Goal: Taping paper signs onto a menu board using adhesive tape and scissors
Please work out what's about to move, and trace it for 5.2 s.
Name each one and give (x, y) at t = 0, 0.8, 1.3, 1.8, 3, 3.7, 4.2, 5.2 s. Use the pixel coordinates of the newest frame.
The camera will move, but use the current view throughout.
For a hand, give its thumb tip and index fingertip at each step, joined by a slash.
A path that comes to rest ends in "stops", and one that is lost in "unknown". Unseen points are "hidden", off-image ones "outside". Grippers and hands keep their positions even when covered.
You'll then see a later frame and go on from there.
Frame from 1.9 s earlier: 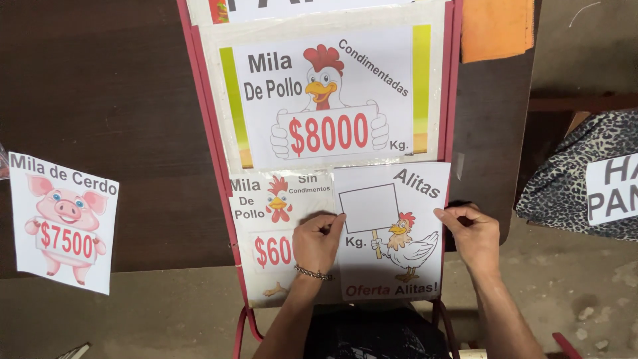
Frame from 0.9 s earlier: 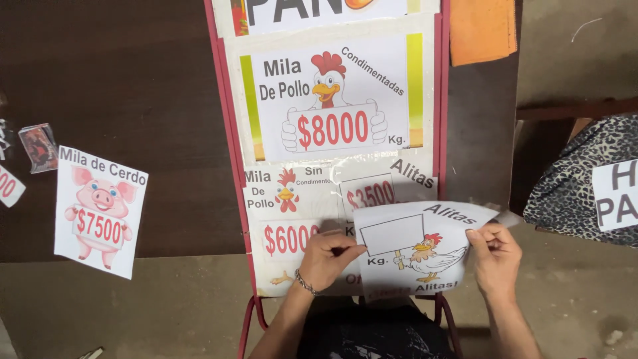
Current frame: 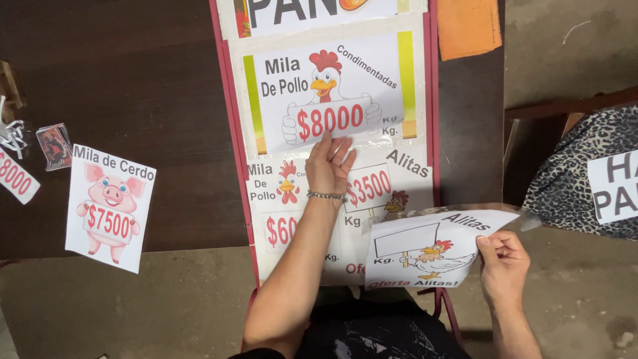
Alitas paper sign with blank price box: (427, 248) (411, 239) (388, 219) stops
left hand: (327, 132)/(332, 134) (334, 131)/(341, 129) (351, 153)/(340, 122) (347, 150)/(350, 127) (348, 153)/(348, 131) (344, 148)/(341, 152) (345, 148)/(344, 152) (345, 147)/(348, 147)
right hand: (481, 237)/(488, 246) (456, 217)/(460, 218) (430, 196)/(433, 196) (432, 198)/(435, 198) (427, 201)/(438, 201) (425, 198)/(437, 201) (421, 194)/(436, 194) (426, 198)/(435, 196)

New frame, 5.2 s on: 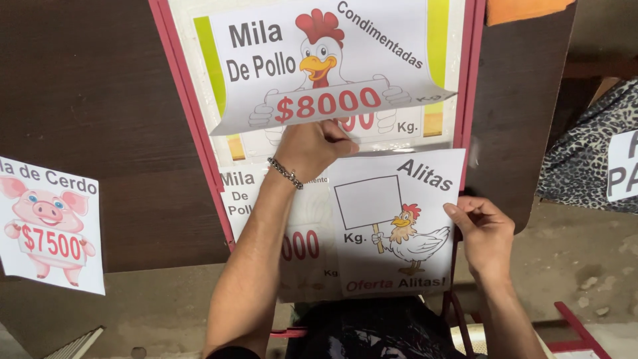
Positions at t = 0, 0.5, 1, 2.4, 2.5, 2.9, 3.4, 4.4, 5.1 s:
left hand: (347, 149)/(351, 147) (337, 152)/(328, 156) (328, 147)/(332, 148) (324, 139)/(319, 127) (320, 147)/(321, 133) (327, 141)/(319, 135) (331, 140)/(323, 140) (343, 140)/(353, 140) (344, 139)/(352, 139)
right hand: (444, 204)/(454, 201) (451, 206)/(455, 209) (455, 203)/(460, 205) (449, 199)/(454, 205) (448, 199)/(454, 205) (448, 200)/(454, 204) (448, 199)/(455, 204) (444, 196)/(460, 186) (409, 196)/(401, 191)

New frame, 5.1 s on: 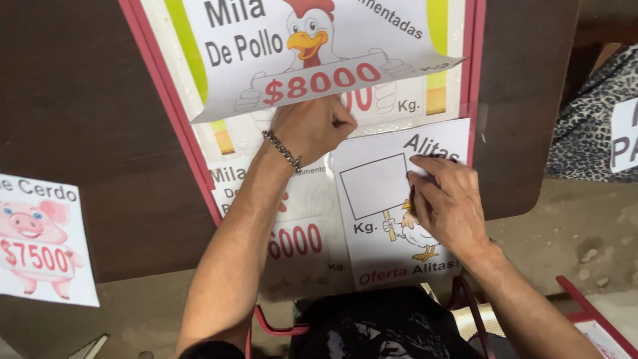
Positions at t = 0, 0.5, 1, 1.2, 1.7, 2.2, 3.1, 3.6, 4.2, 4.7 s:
Mila De Pollo $8000 paper sign: (313, 50) (313, 62) (240, 88) (241, 90) (246, 85) (249, 84) (235, 89) (232, 92) (278, 75) (291, 75)
left hand: (345, 128)/(353, 128) (328, 125)/(355, 80) (326, 113)/(351, 79) (326, 114)/(349, 83) (331, 116)/(349, 80) (332, 117)/(350, 83) (336, 115)/(330, 128) (327, 116)/(317, 114) (329, 124)/(355, 76) (326, 123)/(352, 80)
right hand: (417, 185)/(408, 180) (406, 183)/(369, 168) (366, 197)/(360, 165) (366, 197)/(360, 165) (366, 193)/(361, 164) (366, 196)/(361, 165) (364, 194)/(359, 159) (360, 207)/(361, 159) (385, 162)/(371, 155) (380, 168)/(377, 134)

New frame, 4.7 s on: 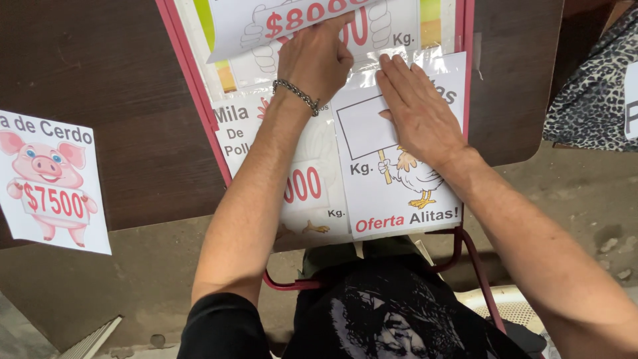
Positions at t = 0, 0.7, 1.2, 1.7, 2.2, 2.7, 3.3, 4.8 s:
Mila De Pollo $8000 paper sign: (294, 10) (304, 12) (317, 9) outside stops
left hand: (328, 62)/(354, 18) (329, 57)/(342, 5) (340, 79)/(350, 71) (385, 116)/(389, 76) (397, 133)/(360, 73) (386, 125)/(329, 74) (384, 124)/(326, 73) (361, 111)/(342, 75)
right hand: (383, 109)/(378, 72) (380, 112)/(376, 68) (383, 115)/(379, 71) (390, 111)/(380, 73) (385, 117)/(380, 74) (382, 118)/(381, 73) (400, 120)/(430, 47) (408, 119)/(434, 47)

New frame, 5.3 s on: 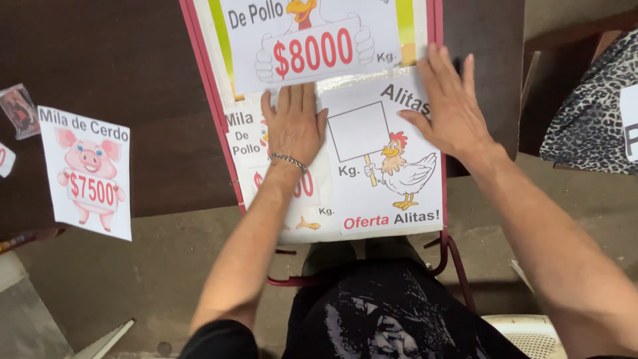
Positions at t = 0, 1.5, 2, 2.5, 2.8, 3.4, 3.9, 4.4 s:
left hand: (325, 109)/(312, 81) (438, 128)/(434, 78) (430, 106)/(435, 72) (430, 115)/(434, 83) (431, 121)/(435, 81) (421, 131)/(429, 88) (423, 125)/(428, 98) (425, 124)/(427, 89)
right hand: (399, 111)/(420, 57) (470, 86)/(483, 57) (469, 87)/(482, 58) (468, 86)/(481, 58) (460, 86)/(478, 58) stops

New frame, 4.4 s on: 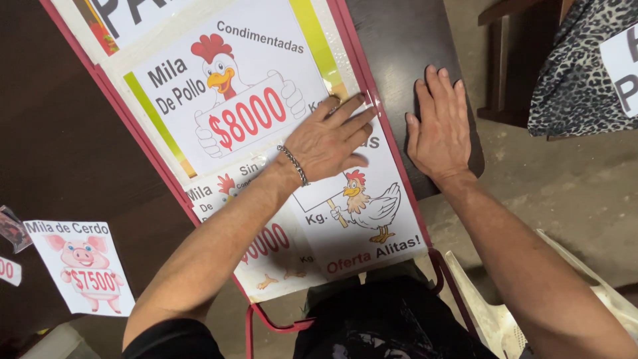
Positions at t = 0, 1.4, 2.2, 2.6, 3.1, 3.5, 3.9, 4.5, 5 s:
left hand: (374, 169)/(370, 128) (387, 153)/(376, 113) (385, 154)/(377, 105) (385, 156)/(378, 108) (392, 155)/(380, 110) (389, 134)/(372, 88) (380, 107)/(364, 62) (378, 152)/(382, 126) (378, 132)/(376, 103)
right hand: (408, 113)/(417, 82) (407, 112)/(416, 82) (379, 135)/(416, 82) (375, 139)/(416, 83) (380, 137)/(416, 82) stops

